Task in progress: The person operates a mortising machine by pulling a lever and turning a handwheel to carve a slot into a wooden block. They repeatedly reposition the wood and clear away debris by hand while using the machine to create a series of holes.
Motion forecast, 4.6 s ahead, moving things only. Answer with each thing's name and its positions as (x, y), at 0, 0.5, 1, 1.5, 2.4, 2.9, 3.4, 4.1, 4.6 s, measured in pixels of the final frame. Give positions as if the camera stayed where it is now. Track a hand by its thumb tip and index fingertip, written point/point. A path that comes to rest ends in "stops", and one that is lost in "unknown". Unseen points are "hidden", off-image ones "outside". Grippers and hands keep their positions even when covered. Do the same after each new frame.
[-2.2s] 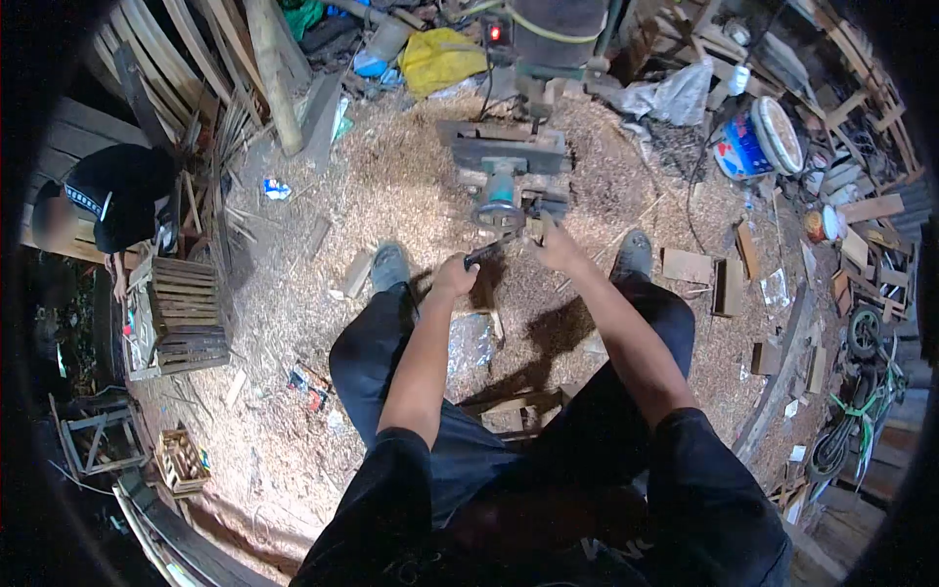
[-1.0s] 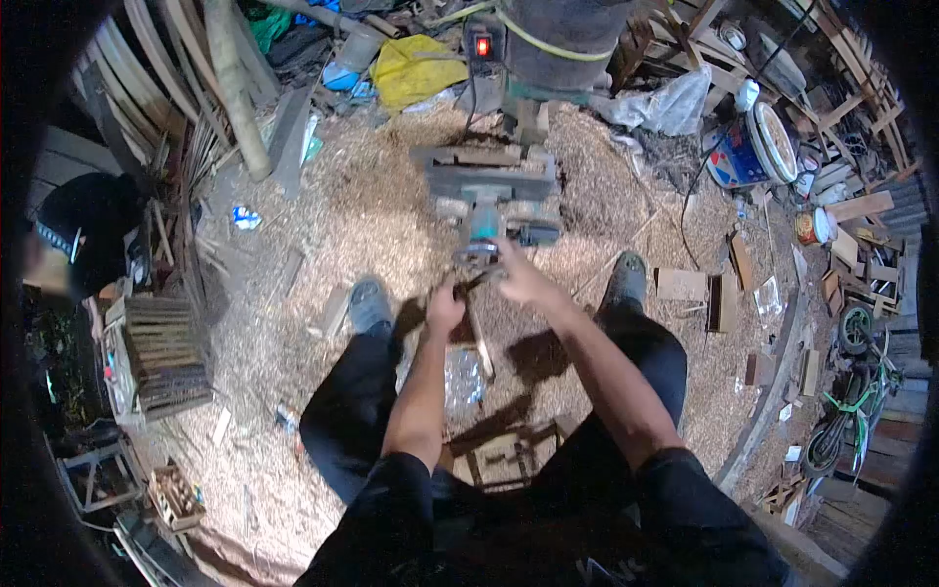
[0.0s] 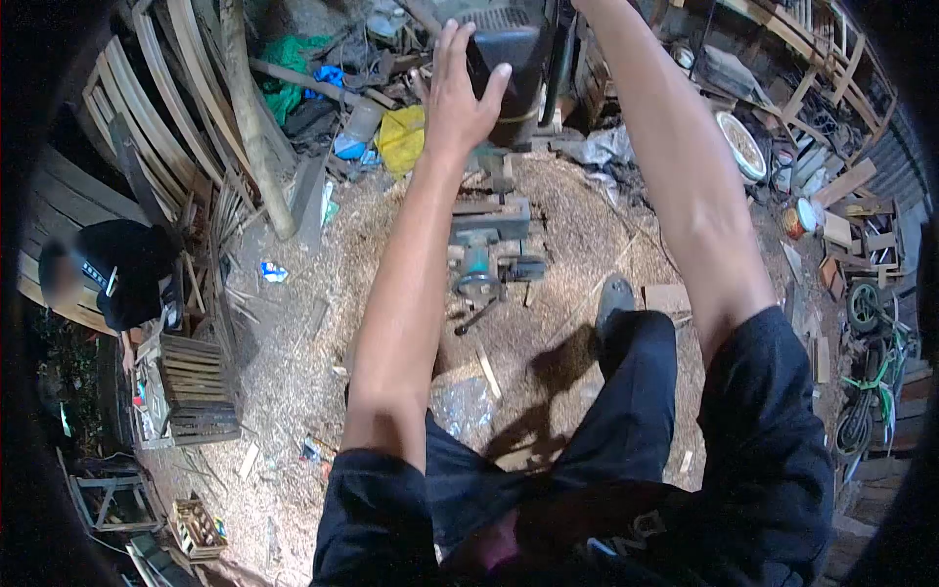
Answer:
long green feed lever: (558, 59) (578, 186) (573, 182) (555, 196) (547, 224) (573, 120) (551, 87) stops
left hand: (509, 70)/(468, 28) (470, 219)/(446, 189) (476, 281)/(468, 266) (485, 282)/(477, 274) (485, 280)/(479, 275) (477, 291)/(471, 286) (459, 316)/(455, 320) (472, 319)/(468, 325) (465, 308)/(460, 313)
right hand: outside (608, 177)/(588, 209) (566, 208)/(577, 209) (558, 224)/(577, 247) (541, 277)/(550, 275) (594, 119)/(604, 84) (513, 308)/(514, 297) (467, 294)/(474, 268) (496, 284)/(497, 272)

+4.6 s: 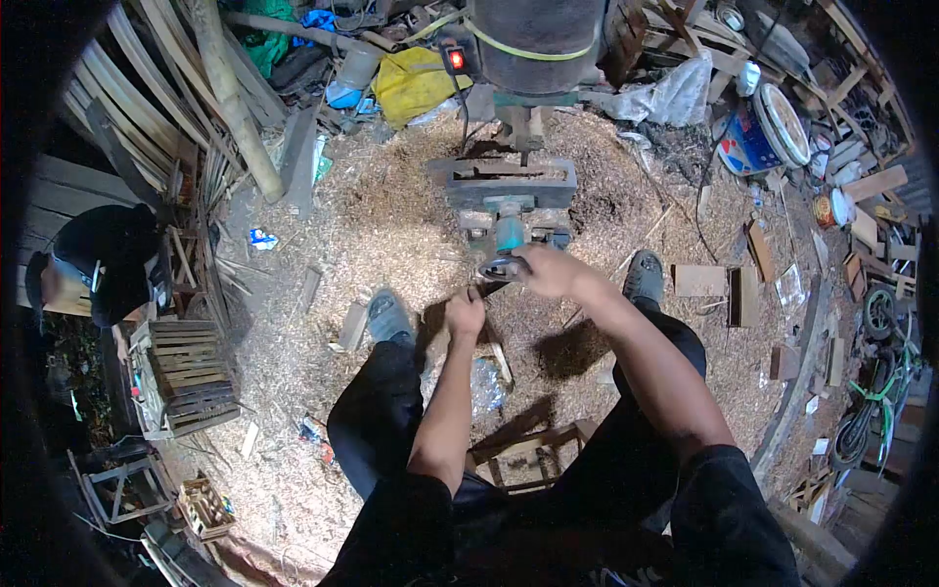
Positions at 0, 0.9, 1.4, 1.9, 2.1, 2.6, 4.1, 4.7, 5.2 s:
metal lever with black knob: (489, 289) (512, 295) stops
left hand: (475, 289)/(469, 293) (519, 299)/(512, 292) (496, 232)/(474, 192) (489, 218)/(469, 206) (487, 244)/(477, 250) (487, 250)/(494, 260) (482, 249)/(501, 267) (478, 252)/(499, 267) (480, 258)/(499, 269)
right hand: (515, 272)/(516, 254) (584, 292)/(581, 280) (573, 243)/(573, 229) (567, 239)/(572, 222) (552, 247)/(570, 244) (528, 245)/(539, 247) (556, 268)/(552, 272) (570, 270)/(585, 271) (577, 281)/(595, 281)

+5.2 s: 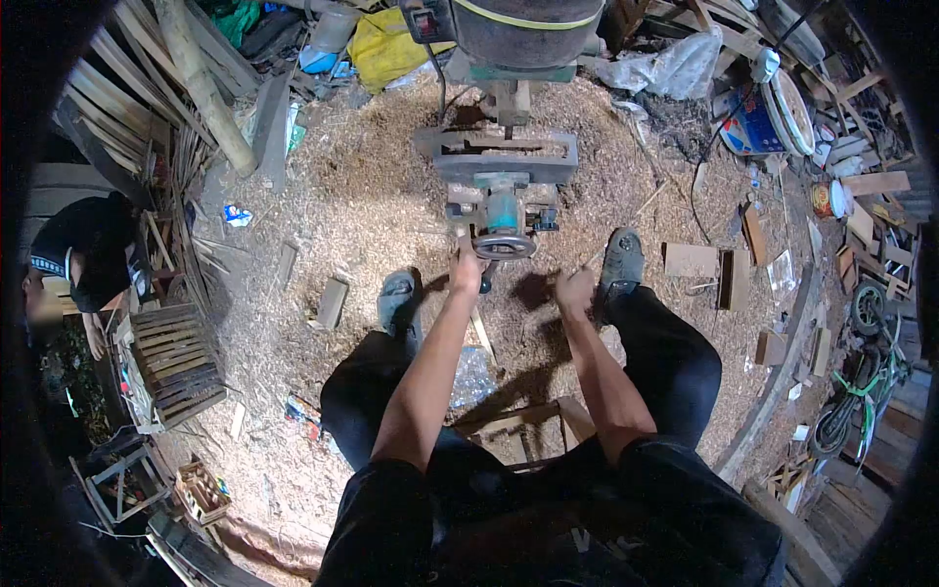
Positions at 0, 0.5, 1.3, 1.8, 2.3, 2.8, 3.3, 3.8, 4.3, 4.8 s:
slotted wooden block: (506, 156) (505, 155) (546, 157) stops
left hand: (459, 236)/(480, 245) (468, 221)/(473, 232) (466, 226)/(474, 234) (475, 238)/(463, 226) (463, 250)/(444, 242) (461, 244)/(439, 246) (469, 201)/(457, 195) (462, 213)/(454, 211) (462, 216)/(467, 214) (462, 210)/(464, 204)
right hand: (563, 261)/(582, 261) (559, 144)/(575, 159) (600, 148)/(616, 166) (536, 221)/(533, 231) (598, 208)/(562, 216) (591, 194)/(547, 192) (568, 191)/(544, 197) (534, 208)/(523, 217) (524, 207)/(512, 221) (520, 229)/(520, 237)

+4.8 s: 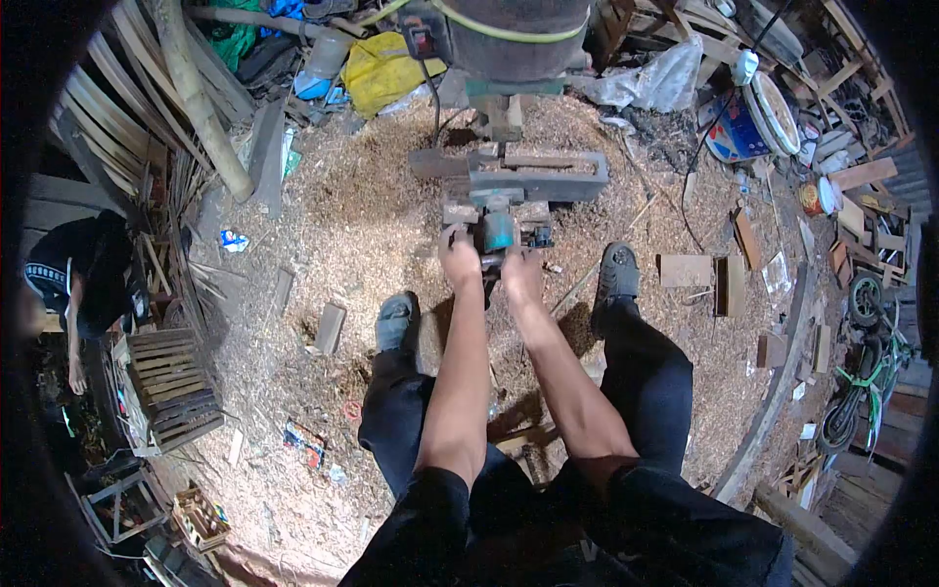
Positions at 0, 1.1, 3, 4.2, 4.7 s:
long green feed lever: hidden hidden outside (658, 111) (614, 92)
round metal handwheel: (494, 260) (497, 263) (501, 281) stops
left hand: (458, 230)/(460, 224) (466, 226)/(465, 219) outside (524, 233)/(486, 156) (499, 252)/(479, 225)

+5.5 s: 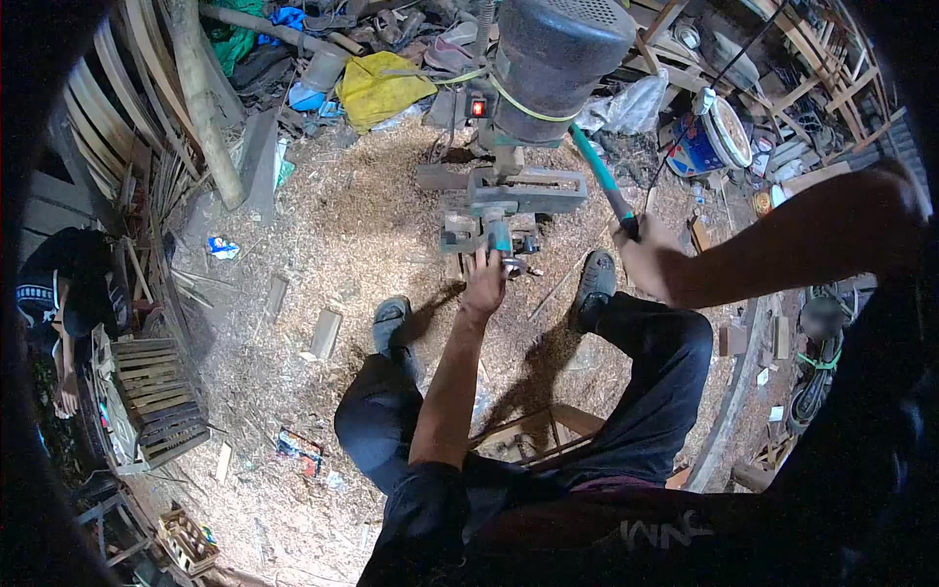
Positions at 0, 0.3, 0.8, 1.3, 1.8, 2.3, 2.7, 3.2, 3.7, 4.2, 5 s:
long green feed lever: (607, 183) (581, 204) (562, 207) (621, 54) (606, 44) (606, 44) (613, 3) (655, 68) (633, 188) (576, 208) (615, 46)
round metal handwheel: (499, 266) (500, 264) (500, 263) (514, 285) (505, 267) stops
left hand: (504, 266)/(495, 248) (505, 272)/(502, 254) (506, 270)/(499, 247) (507, 300)/(490, 270) (512, 264)/(497, 249) (530, 212)/(517, 187) (649, 54)/outside (626, 108)/(619, 22) (541, 241)/(517, 186) (513, 290)/(497, 253) (490, 290)/(473, 271)
right hand: (613, 229)/(633, 242) (578, 269)/(593, 262) (557, 274)/(569, 258) outside (549, 298)/(550, 291) (610, 98)/(608, 93) outside (739, 26)/(702, 47) (674, 242)/(652, 238) (577, 323)/(575, 319) (554, 262)/(557, 256)

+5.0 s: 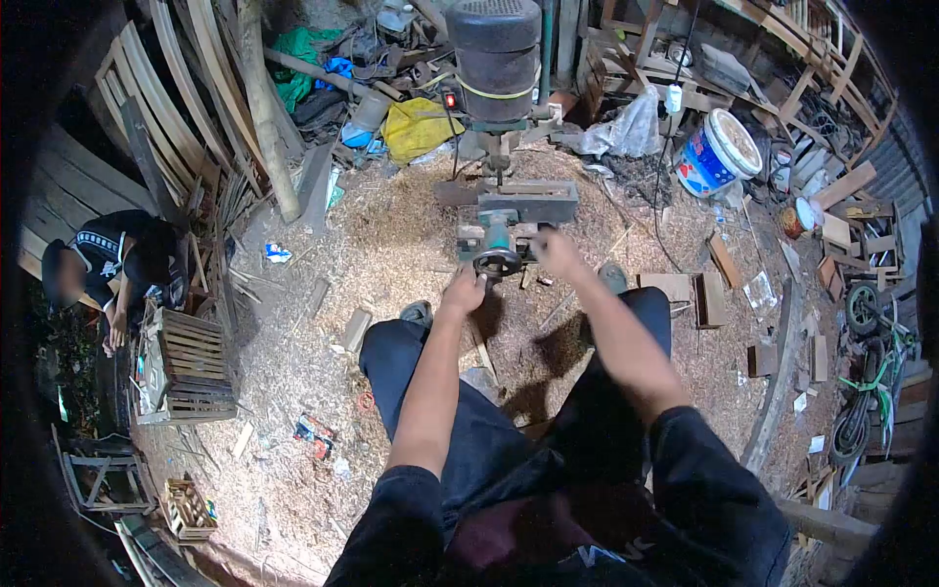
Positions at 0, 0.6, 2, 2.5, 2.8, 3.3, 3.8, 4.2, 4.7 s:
long green feed lever: (547, 51) (547, 51) (556, 47) (557, 169) (556, 179) (542, 97) stops
left hand: (482, 275)/(471, 261) (504, 255)/(492, 249) (507, 113)/(496, 81) (509, 134)/(495, 105) (489, 181)/(477, 155) (488, 217)/(478, 198) (511, 262)/(497, 243) (508, 262)/(497, 245) (497, 199)/(490, 186)
right hand: (532, 245)/(538, 243) (530, 263)/(537, 262) outside (567, 211)/(560, 216) (560, 238)/(558, 235) (558, 92)/(559, 90) (528, 256)/(544, 255) (544, 285)/(546, 291) (559, 148)/(558, 157)

